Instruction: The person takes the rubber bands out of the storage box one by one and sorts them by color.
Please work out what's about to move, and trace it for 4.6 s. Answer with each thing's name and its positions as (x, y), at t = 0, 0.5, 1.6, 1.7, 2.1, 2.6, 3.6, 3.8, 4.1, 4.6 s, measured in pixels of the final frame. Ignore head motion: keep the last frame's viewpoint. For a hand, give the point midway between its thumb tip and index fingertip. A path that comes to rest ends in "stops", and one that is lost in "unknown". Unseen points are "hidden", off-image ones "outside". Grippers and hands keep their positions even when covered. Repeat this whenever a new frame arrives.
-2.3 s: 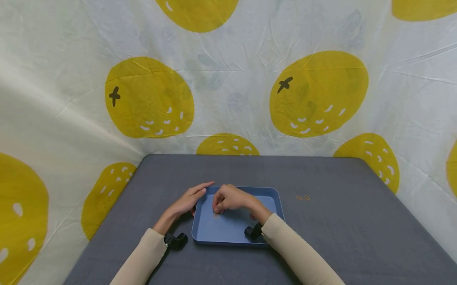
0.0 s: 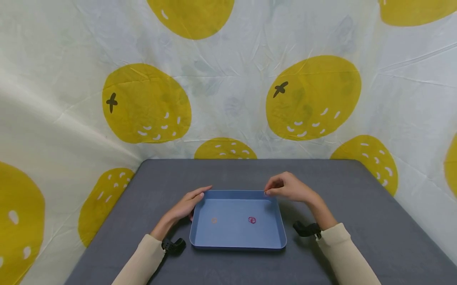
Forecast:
yellow rubber band: (265, 196) (282, 194) (302, 190) (304, 191) (310, 194) (312, 199) stops
right hand: (271, 195) (288, 193) (308, 188) (311, 188) (316, 192) (317, 197) stops

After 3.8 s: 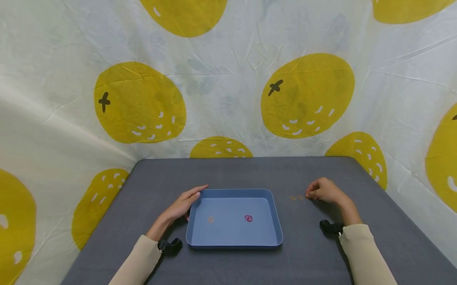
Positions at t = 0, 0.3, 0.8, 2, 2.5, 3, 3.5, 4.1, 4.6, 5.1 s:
right hand: (312, 198) (312, 197) (315, 196) (306, 187) (295, 188) (282, 191) (259, 193) (234, 201) (218, 211) (213, 220)

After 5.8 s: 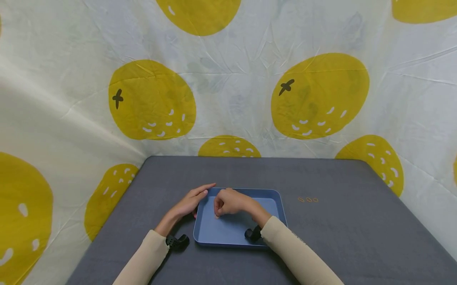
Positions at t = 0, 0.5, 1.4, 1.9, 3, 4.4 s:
yellow rubber band: (217, 217) (217, 216) (221, 211) (232, 204) (253, 197) (282, 195)
right hand: (221, 217) (221, 216) (226, 209) (236, 202) (257, 196) (288, 194)

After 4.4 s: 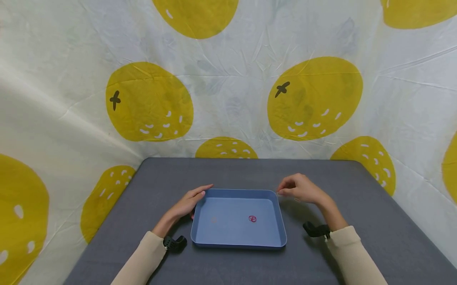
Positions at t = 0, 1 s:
yellow rubber band: (278, 195) (301, 192)
right hand: (284, 194) (307, 190)

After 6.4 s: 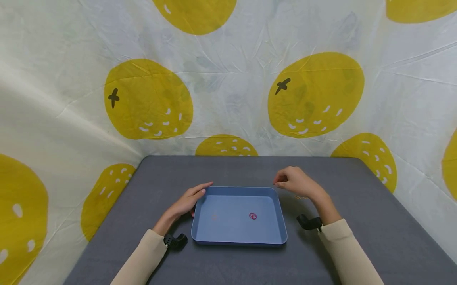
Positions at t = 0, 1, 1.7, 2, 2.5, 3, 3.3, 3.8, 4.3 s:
right hand: (279, 186) (236, 198) (221, 209) (219, 213) (217, 217) (217, 219) (217, 218) (218, 216) (221, 214)

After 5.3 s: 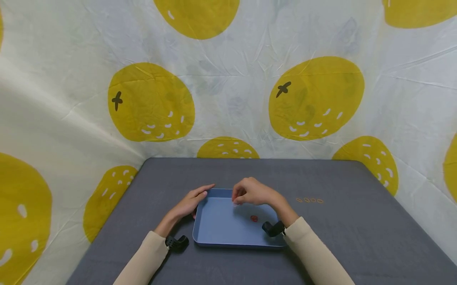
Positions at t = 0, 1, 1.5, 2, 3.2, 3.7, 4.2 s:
yellow rubber band: (233, 206) (255, 199) (269, 196) (284, 194) (291, 200) stops
right hand: (238, 204) (261, 198) (274, 195) (290, 192) (297, 200) stops

